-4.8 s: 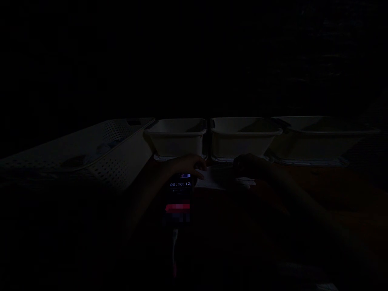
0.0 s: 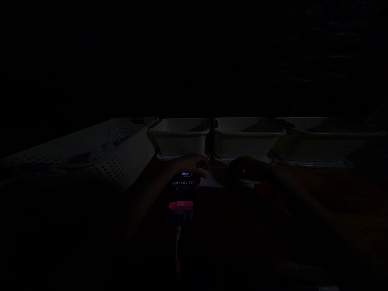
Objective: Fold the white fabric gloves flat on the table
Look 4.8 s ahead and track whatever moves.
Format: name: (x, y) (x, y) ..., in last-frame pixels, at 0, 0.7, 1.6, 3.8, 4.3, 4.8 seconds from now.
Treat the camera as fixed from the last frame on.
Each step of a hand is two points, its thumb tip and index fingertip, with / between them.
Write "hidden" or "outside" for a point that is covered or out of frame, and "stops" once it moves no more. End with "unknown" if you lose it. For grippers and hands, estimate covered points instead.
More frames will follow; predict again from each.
right hand: (238, 174)/(232, 177) (240, 175)/(232, 174) (239, 174)/(233, 174) (247, 172)/(243, 173) (255, 173)/(248, 172) (254, 172)/(250, 175)

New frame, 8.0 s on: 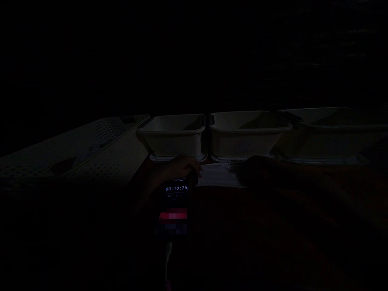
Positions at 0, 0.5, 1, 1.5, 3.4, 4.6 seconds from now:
right hand: (252, 176)/(243, 176) (250, 178)/(239, 174) (256, 176)/(248, 172) (236, 182)/(224, 174) (242, 174)/(243, 179) (245, 172)/(243, 176)

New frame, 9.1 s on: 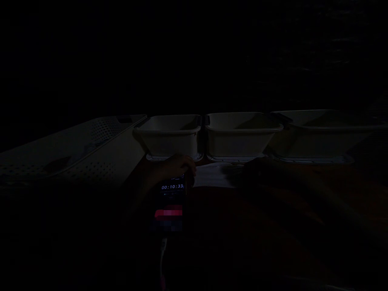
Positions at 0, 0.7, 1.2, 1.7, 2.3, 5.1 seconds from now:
white fabric glove: (218, 175) (215, 176) (215, 177) (216, 176) (211, 181) (218, 192)
left hand: (189, 168)/(196, 175) (189, 169)/(196, 174) (189, 169)/(196, 174) (189, 169)/(196, 175) (190, 172)/(199, 178) (202, 167)/(206, 165)
right hand: (252, 175)/(252, 182) (233, 176)/(222, 171) (232, 177)/(221, 173) (236, 176)/(236, 176) (221, 183)/(211, 170) (222, 180)/(218, 179)

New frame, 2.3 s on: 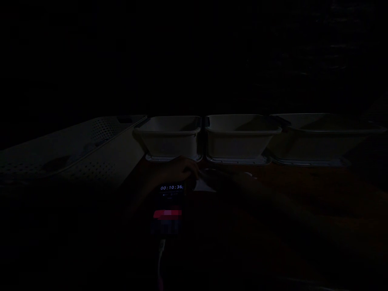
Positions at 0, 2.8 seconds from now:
white fabric glove: (211, 182) (217, 193)
left hand: (190, 173)/(199, 179) (202, 168)/(206, 166)
right hand: (221, 184)/(210, 171) (221, 181)/(218, 180)

